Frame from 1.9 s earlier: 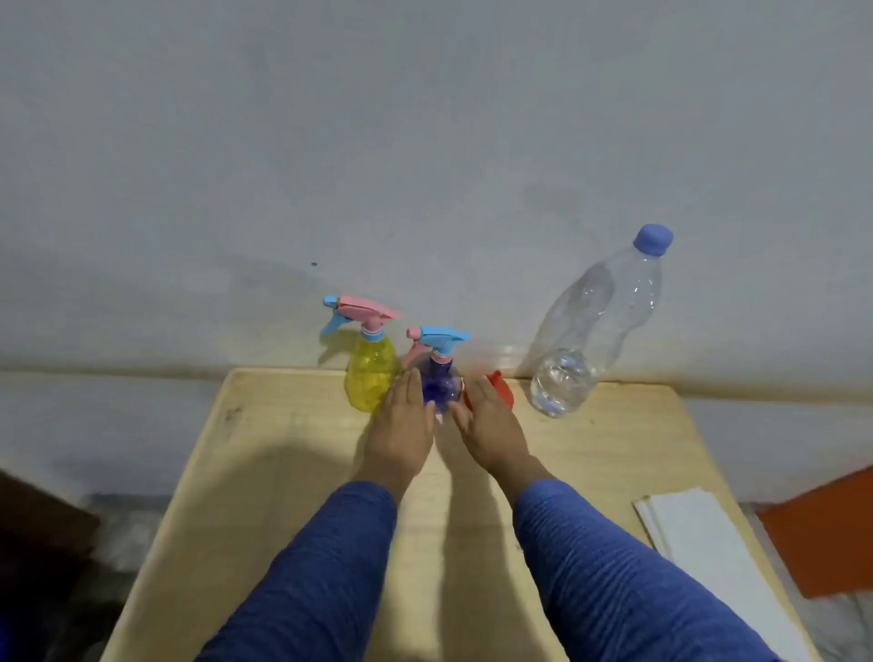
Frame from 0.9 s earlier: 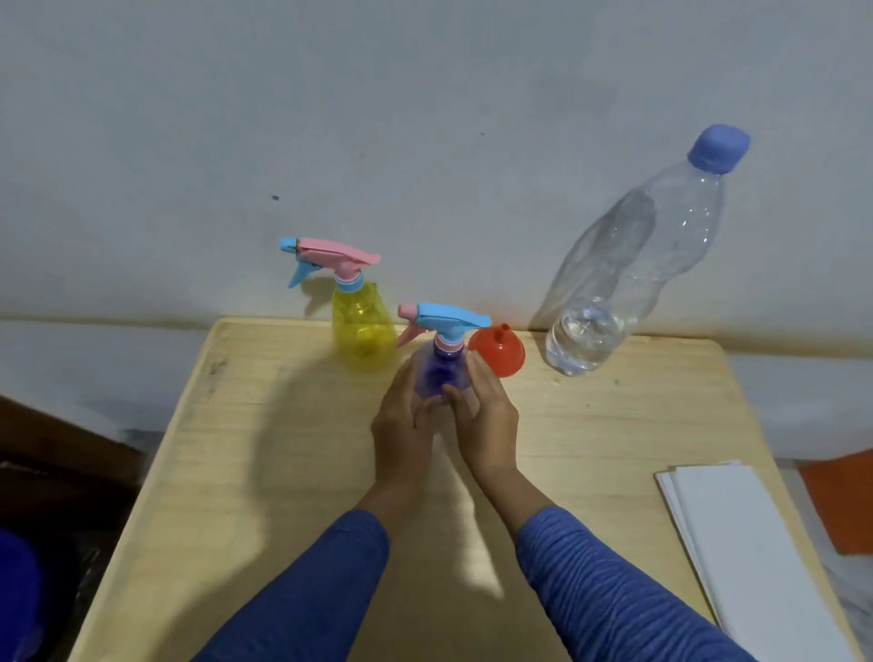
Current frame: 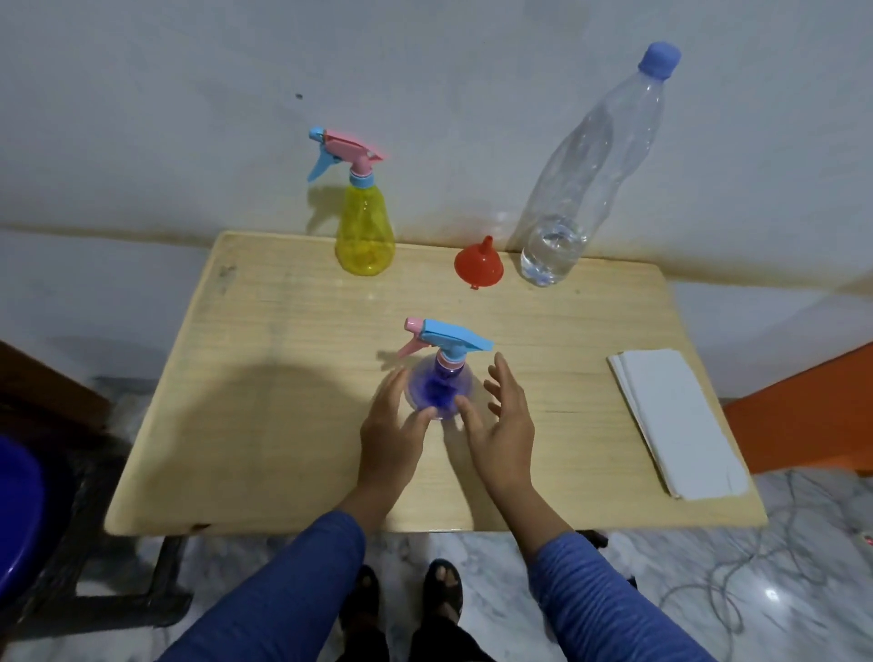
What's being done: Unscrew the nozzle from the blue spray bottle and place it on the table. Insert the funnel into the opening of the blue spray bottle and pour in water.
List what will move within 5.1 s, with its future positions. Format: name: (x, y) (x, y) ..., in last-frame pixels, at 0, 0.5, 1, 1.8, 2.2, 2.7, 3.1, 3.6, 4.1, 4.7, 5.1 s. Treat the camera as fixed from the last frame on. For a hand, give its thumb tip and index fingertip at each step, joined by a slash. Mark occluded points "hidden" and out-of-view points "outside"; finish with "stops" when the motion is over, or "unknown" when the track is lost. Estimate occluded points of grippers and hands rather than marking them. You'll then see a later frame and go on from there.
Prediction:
blue translucent spray bottle body: (441, 386) (435, 387) (439, 393) (439, 385) (446, 386) (450, 386) (450, 381) (451, 383) (457, 379) stops
blue spray nozzle with pink trigger: (449, 338) (435, 334) (445, 349) (463, 348) (468, 345) (446, 334) (388, 248) (470, 296) (491, 321) (500, 327) (500, 327)
left hand: (432, 412)/(407, 367) (455, 397)/(416, 371) (465, 401)/(419, 363) (465, 403)/(422, 368) (464, 404)/(423, 367) (466, 403)/(425, 372) (465, 406)/(423, 364) (466, 407)/(426, 364) (471, 404)/(424, 363) stops
right hand: (459, 397)/(493, 354) (440, 363)/(447, 315) (446, 367)/(445, 316) (451, 361)/(440, 303) (458, 369)/(443, 299) (447, 349)/(431, 295) (397, 284)/(389, 206) (469, 313)/(477, 277) (489, 316)/(511, 285) (464, 270)/(487, 244) (482, 268)/(501, 232)

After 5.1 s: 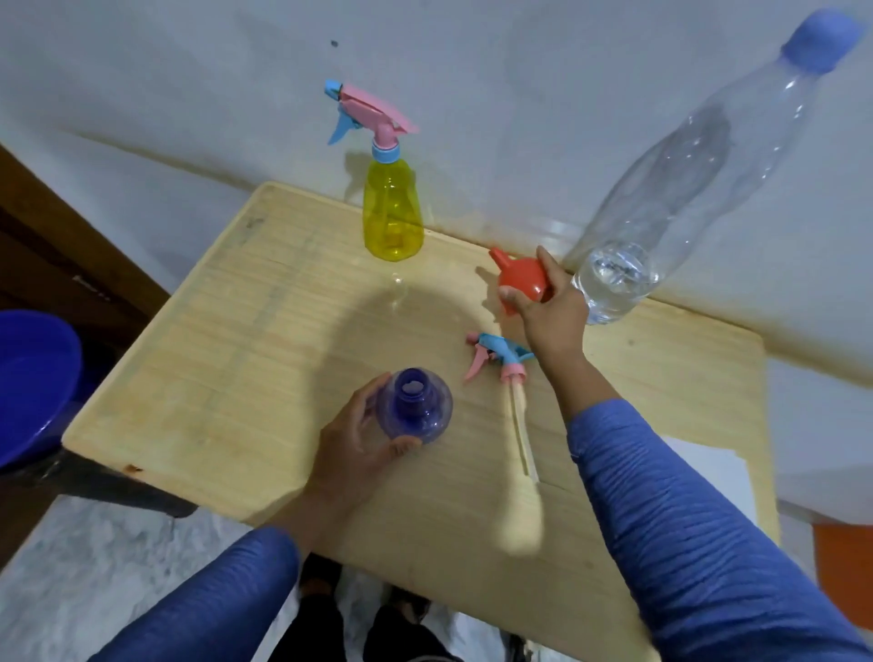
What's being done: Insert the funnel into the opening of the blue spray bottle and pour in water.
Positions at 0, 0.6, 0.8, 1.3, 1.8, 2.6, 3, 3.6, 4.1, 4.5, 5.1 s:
blue translucent spray bottle body: (415, 404) (424, 396) (427, 396) (430, 394) (428, 396) (431, 404) (431, 404) (431, 404) (431, 404) (431, 404) hidden
red funnel: (521, 277) (449, 354) (411, 363) (396, 371) (394, 379) (409, 373) stops
large clear plastic water bottle: (698, 184) (698, 184) (698, 184) (698, 184) (698, 184) (698, 184) (698, 184) (671, 225) (676, 241) (655, 371) (656, 425)
blue bottle cap: (823, 40) (823, 40) (823, 40) (823, 40) (823, 40) (823, 40) (823, 40) (832, 32) (843, 72) outside outside
left hand: (424, 441)/(390, 377) (417, 444)/(390, 380) (414, 444)/(392, 377) (415, 443)/(391, 378) (412, 444)/(392, 381) (365, 308)/(352, 271) (568, 119)/(569, 26) (787, 125)/outside (781, 192)/(807, 85) (771, 346)/(845, 202) (796, 436)/(829, 277)
right hand: (502, 286)/(542, 248) (467, 366)/(472, 303) (439, 375)/(439, 319) (419, 408)/(412, 379) (405, 429)/(404, 376) (523, 341)/(556, 308) (757, 159)/(829, 93) (823, 44)/outside (809, 100)/(849, 33) (826, 237)/outside (857, 310)/outside

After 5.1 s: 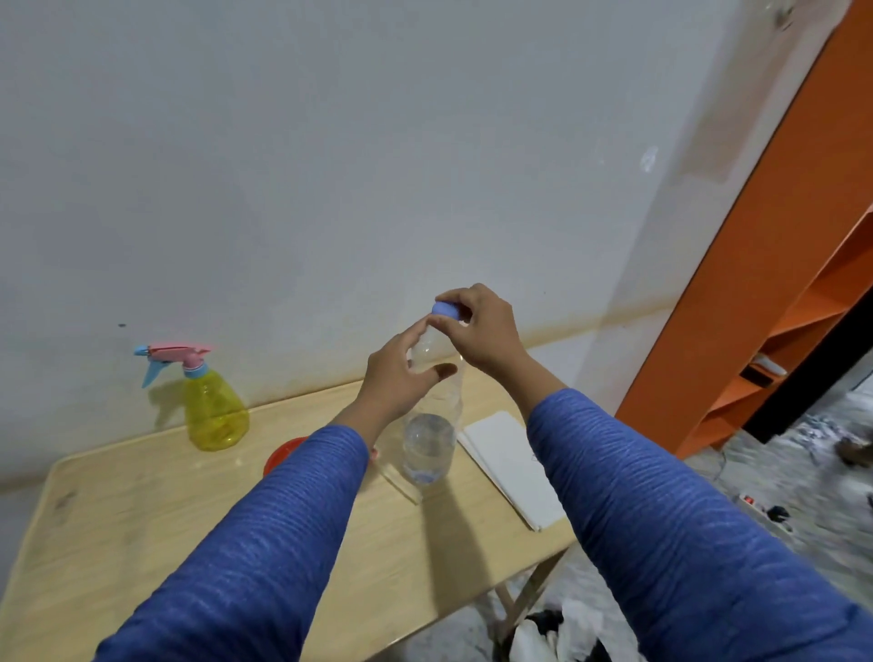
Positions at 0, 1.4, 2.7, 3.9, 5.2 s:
large clear plastic water bottle: (434, 403) (444, 393) (437, 386) (437, 425) (427, 413)
blue bottle cap: (446, 311) (448, 298) hidden (498, 462) (498, 462)
left hand: (454, 362)/(428, 312) (446, 358)/(419, 319) (437, 361)/(402, 325) (338, 523)/(291, 525) (339, 521)/(293, 521)
right hand: (432, 317)/(437, 300) (451, 304)/(429, 291) (409, 401)/(459, 324) (429, 455)/(351, 403) (432, 436)/(346, 401)

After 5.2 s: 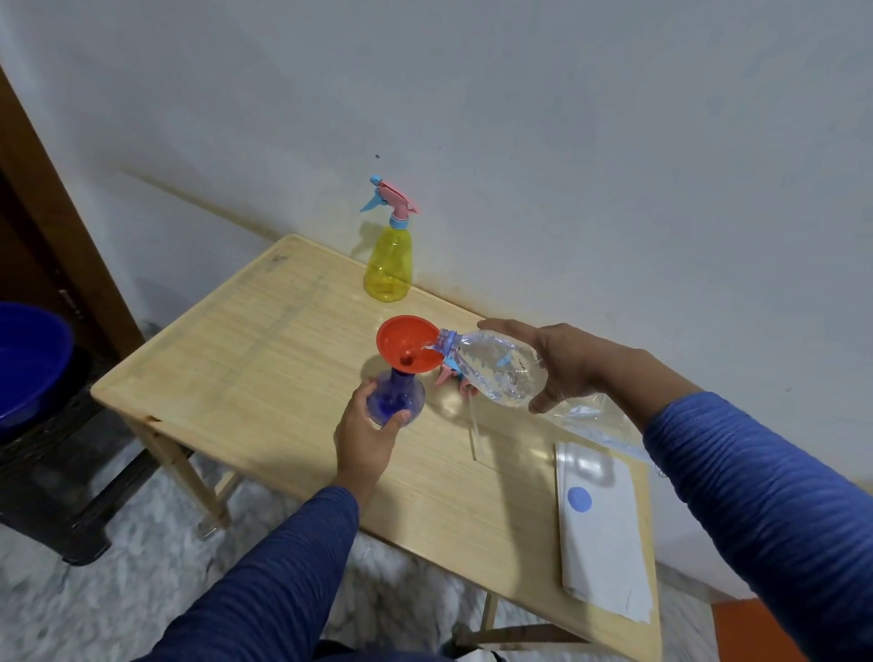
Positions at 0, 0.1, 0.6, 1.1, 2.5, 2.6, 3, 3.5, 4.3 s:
red funnel: (409, 344) (409, 344) (409, 344) (409, 344) (409, 344) (409, 344) (410, 345) (412, 338) (413, 311)
large clear plastic water bottle: (546, 386) (546, 386) (546, 382) (547, 394) (575, 390) (580, 394) (593, 387) stops
right hand: (534, 410)/(483, 317) (535, 409)/(483, 317) (539, 403)/(484, 315) (537, 416)/(492, 323) (549, 392)/(652, 382) (551, 403)/(634, 402) (412, 386)/(440, 355) (415, 363)/(421, 347) (432, 315)/(430, 307)

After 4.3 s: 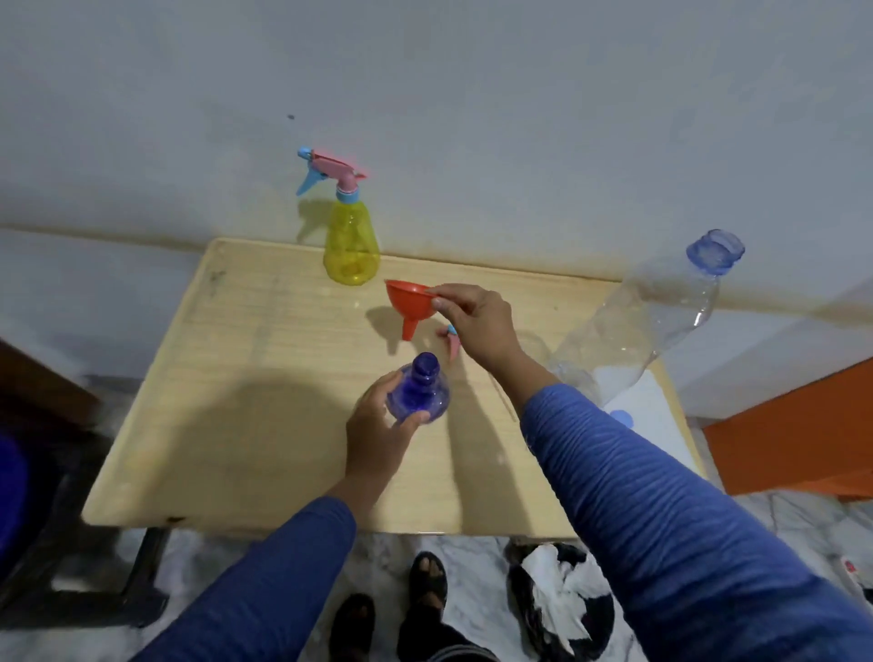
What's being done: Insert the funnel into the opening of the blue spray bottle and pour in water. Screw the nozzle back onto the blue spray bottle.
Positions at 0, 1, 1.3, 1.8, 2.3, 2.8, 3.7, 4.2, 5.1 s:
blue spray nozzle with pink trigger: (452, 336) (466, 331) (468, 334) (483, 234) (487, 233) (471, 241) (424, 342) (418, 344) (429, 347)
red funnel: (412, 303) (394, 337) stops
right hand: (435, 301)/(428, 291) (463, 333)/(470, 314) (472, 345)/(477, 329) (479, 269)/(516, 228) (472, 268)/(505, 220) (462, 276)/(494, 225) (421, 366)/(419, 311) (422, 369)/(410, 311) (416, 374)/(409, 335)

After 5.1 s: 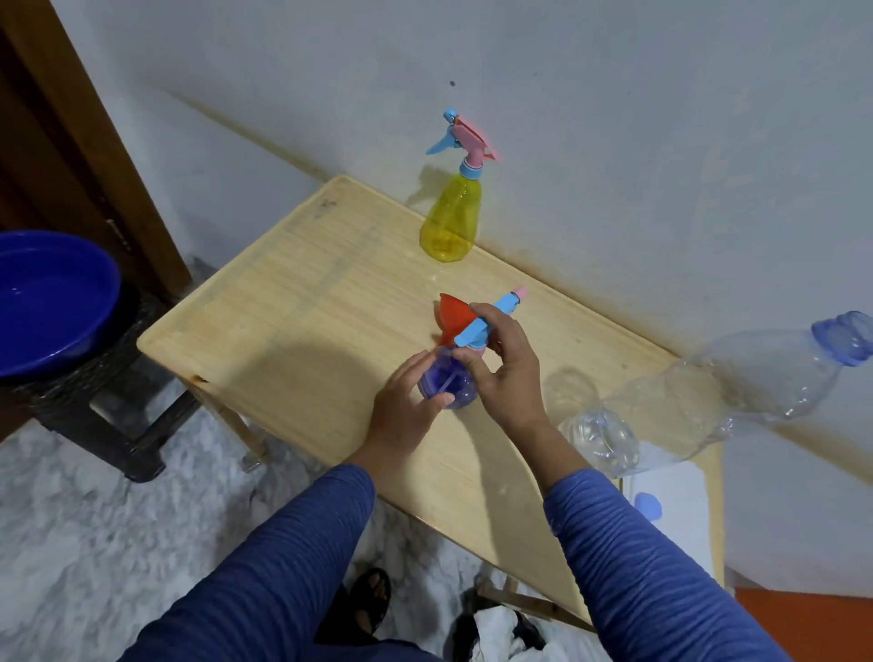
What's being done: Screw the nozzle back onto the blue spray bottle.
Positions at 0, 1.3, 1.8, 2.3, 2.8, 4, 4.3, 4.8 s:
blue translucent spray bottle body: (447, 379) (443, 378) (440, 376) (442, 377) (444, 377) (422, 375) (429, 413) (425, 408)
blue spray nozzle with pink trigger: (484, 324) (489, 324) (490, 325) (489, 324) (490, 325) (483, 287) (421, 314) (414, 310)
left hand: (450, 393)/(443, 352) (448, 391)/(439, 349) (457, 389)/(436, 350) (450, 391)/(436, 350) (451, 392)/(435, 349) (314, 355)/(283, 330) stops
right hand: (459, 350)/(470, 308) (464, 346)/(469, 312) (460, 344)/(465, 310) (459, 347)/(467, 308) (463, 350)/(469, 308) (468, 285)/(489, 255) (423, 294)/(406, 295) (411, 296)/(391, 300)

